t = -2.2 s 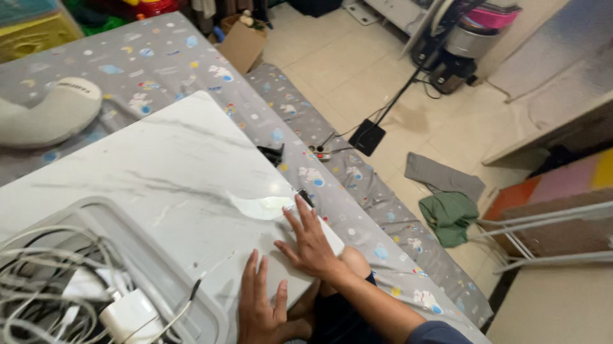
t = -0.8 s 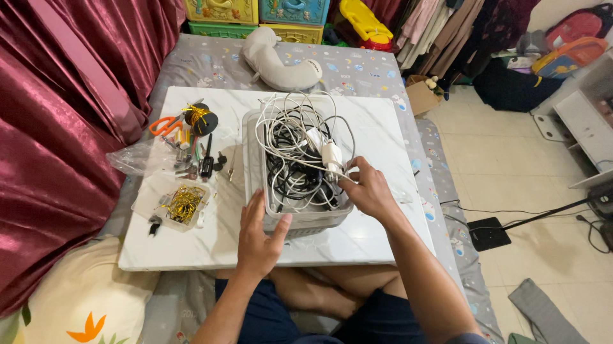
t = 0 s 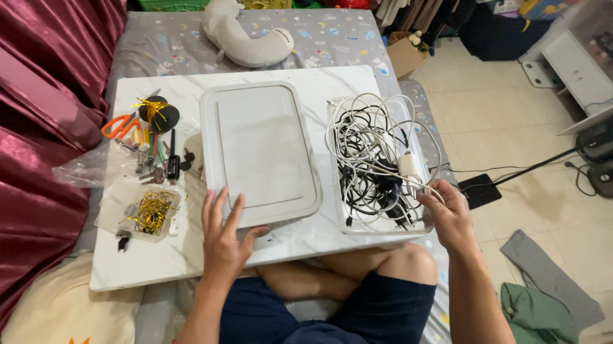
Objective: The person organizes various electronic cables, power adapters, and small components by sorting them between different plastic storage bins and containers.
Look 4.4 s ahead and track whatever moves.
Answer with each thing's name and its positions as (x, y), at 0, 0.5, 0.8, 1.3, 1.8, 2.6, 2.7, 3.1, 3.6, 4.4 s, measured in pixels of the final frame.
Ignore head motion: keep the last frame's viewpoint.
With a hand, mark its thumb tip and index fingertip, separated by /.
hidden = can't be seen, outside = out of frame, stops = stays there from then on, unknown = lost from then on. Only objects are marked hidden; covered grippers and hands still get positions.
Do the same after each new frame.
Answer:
clear rectangular plastic container: (378, 170) (341, 187) (335, 187) stops
gray plastic lid: (260, 153) (260, 153) (260, 153) (260, 153) (260, 153) (260, 153) (260, 153) (260, 153) (253, 146) (367, 34)
tangled bundle of white and black cables: (377, 161) (341, 182) (337, 178) stops
left hand: (263, 227)/(241, 197) (258, 218)/(233, 187) (257, 218)/(224, 191) (262, 224)/(210, 209) (264, 220)/(229, 204) (279, 310)/(280, 301) (283, 307)/(284, 304) (300, 316)/(296, 317) (217, 202)/(196, 186) (265, 191)/(248, 165)
right hand: (420, 195)/(422, 197) (373, 205)/(376, 208) (370, 204)/(374, 193) (401, 189)/(392, 192) (397, 191)/(394, 195) (403, 186)/(398, 194) (401, 185)/(397, 193) (400, 182)/(397, 190) (312, 181)/(319, 172) (408, 56)/(404, 68)

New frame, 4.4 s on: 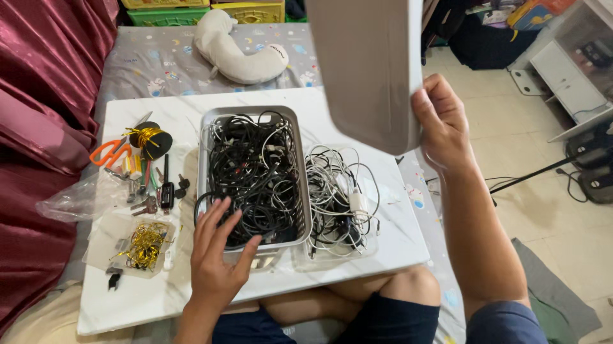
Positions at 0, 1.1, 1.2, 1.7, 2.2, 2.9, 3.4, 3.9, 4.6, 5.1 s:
clear rectangular plastic container: (337, 210) (337, 210) (337, 210) (337, 210) (337, 210) (337, 210) (312, 221) (312, 231) (326, 212) (325, 203)
gray plastic lid: (369, 62) (333, 120) stops
gray basket of black cables: (254, 182) (240, 183) (239, 181) (242, 141) (237, 154) (202, 190) (206, 193) (211, 194) stops
tangled bundle of white and black cables: (337, 201) (337, 201) (337, 201) (337, 201) (337, 201) (337, 201) (312, 212) (311, 224) (342, 213) (337, 214)
left hand: (257, 238)/(237, 210) (237, 264)/(230, 254) (235, 258)/(228, 254) (251, 200)/(240, 200) (241, 226)/(232, 226) (206, 275)/(196, 273) (215, 280)/(191, 277) (310, 293)/(285, 258) (331, 272)/(311, 243) (329, 260)/(321, 235)
right hand: (416, 90)/(411, 102) (363, 174)/(369, 165) (362, 174)/(367, 160) (367, 160)/(363, 150) (363, 163)/(358, 154) (367, 207)/(365, 196) (350, 226)/(351, 210) (346, 235)/(340, 223) (346, 220)/(358, 200) (369, 237)/(367, 217)

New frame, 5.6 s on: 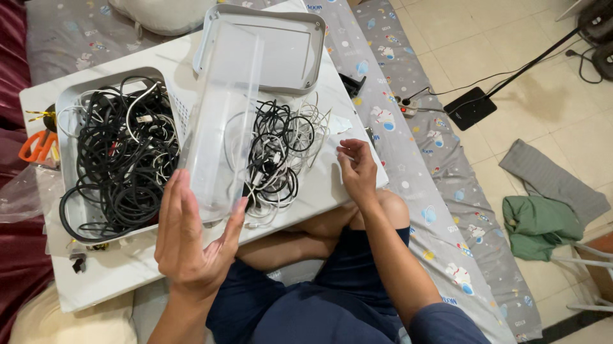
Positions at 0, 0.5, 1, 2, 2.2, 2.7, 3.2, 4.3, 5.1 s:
clear rectangular plastic container: (224, 124) (235, 119) (402, 124) (266, 47) (256, 42) stops
small clear box of gold twist ties: (98, 246) (98, 246) (98, 246) (98, 246) (98, 246) (98, 246) (98, 246) outside (343, 198)
left hand: (237, 199)/(183, 181) (192, 235)/(157, 223) (324, 183)/(311, 170) (275, 212)/(266, 195) (277, 215)/(268, 196) (268, 227)/(255, 207) (159, 262)/(147, 259) (15, 293)/(4, 295) (320, 235)/(322, 228)
right hand: (342, 155)/(346, 144) (347, 169)/(348, 152) (426, 155)/(430, 135) (281, 25)/(278, 7) (296, 33)/(293, 6) (270, 194)/(263, 176) (288, 191)/(275, 176) (285, 208)/(269, 181) (390, 189)/(374, 170)

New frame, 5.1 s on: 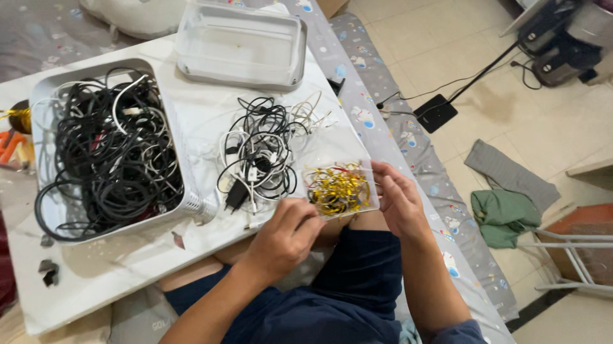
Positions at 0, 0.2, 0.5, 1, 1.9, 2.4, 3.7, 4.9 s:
tangled bundle of white and black cables: (263, 151) (263, 151) (272, 146) (253, 162) (242, 167) (262, 162) (265, 157) (269, 158)
small clear box of gold twist ties: (339, 189) (381, 182) (380, 161) (292, 81) (202, 109) stops
black power adapter: (237, 195) (237, 195) hidden hidden hidden hidden (241, 220) (257, 195)
left hand: (318, 227)/(320, 219) (358, 215)/(358, 200) (300, 166)/(295, 151) (288, 182)/(273, 166) (288, 183)/(273, 166) (285, 210)/(270, 177) (245, 233)/(233, 213) (255, 206)/(230, 184)
right hand: (382, 180)/(364, 164) (406, 177)/(397, 162) (403, 157)/(399, 141) (319, 69)/(311, 58) (217, 96)/(225, 88) (306, 129)/(311, 120) (264, 216)/(241, 199) (268, 203)/(256, 180)

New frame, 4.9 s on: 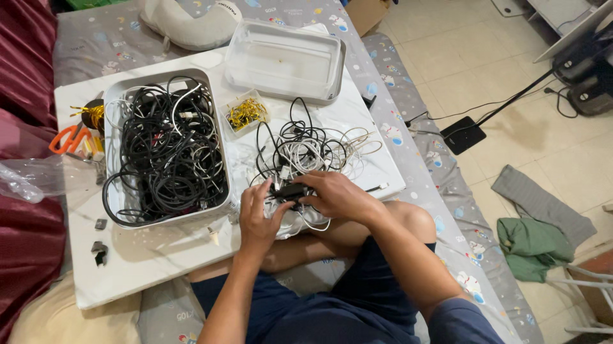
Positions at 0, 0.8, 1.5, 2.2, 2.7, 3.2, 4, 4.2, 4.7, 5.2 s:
black power adapter: (291, 192) (317, 146) (480, 34) (362, 140) (491, 87) (445, 103) (384, 125) (449, 103) (437, 96) (419, 106)
black USB cable with white tip: hidden (302, 179) (374, 134) (348, 181) (402, 89) (434, 108) (340, 125) (362, 99) (349, 102) (344, 109)
left hand: (288, 202)/(269, 180) (324, 175)/(306, 145) (310, 166)/(313, 157) (323, 143)/(348, 112) (320, 152)/(322, 137) (327, 154)/(325, 146) (321, 154)/(318, 144) (319, 160)/(312, 150) (326, 156)/(314, 144) (316, 157)/(313, 157)
right hand: (303, 199)/(293, 177) (325, 158)/(326, 143) (481, 55)/(473, 45) (347, 149)/(345, 145) (520, 80)/(467, 75) outside (354, 126)/(375, 117) (401, 94)/(432, 90) (389, 92)/(423, 85) (370, 96)/(395, 96)

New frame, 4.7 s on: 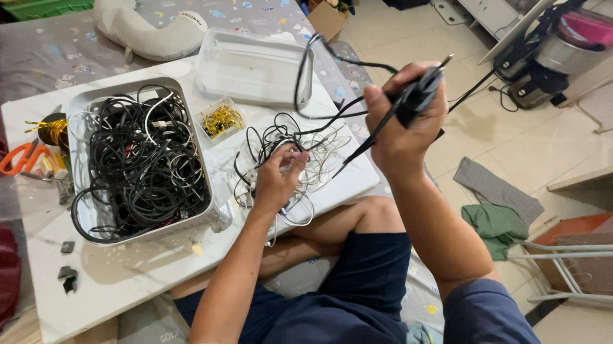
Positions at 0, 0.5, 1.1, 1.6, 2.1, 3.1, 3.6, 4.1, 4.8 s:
black power adapter: (418, 96) (399, 106) (369, 130) (309, 202) (300, 201) (290, 203) (300, 181) (243, 70) (222, 84)
black USB cable with white tip: (330, 105) (326, 112) (331, 164) (299, 233) (311, 243) (295, 252) (289, 246) (276, 227) (278, 230)
left hand: (309, 160)/(296, 149) (298, 162)/(295, 162) (310, 187)/(299, 165) (305, 224)/(291, 187) (296, 209)/(290, 198) (274, 196)/(288, 202) (284, 202)/(294, 202) (289, 221)/(293, 217) (295, 225)/(297, 221)
right hand: (372, 93)/(404, 86) (352, 98)/(376, 97) (333, 136)/(352, 126) (293, 225)/(297, 184) (313, 229)/(313, 178) (318, 220)/(313, 178) (310, 192)/(301, 169) (241, 69)/(240, 61) (229, 86)/(226, 71)

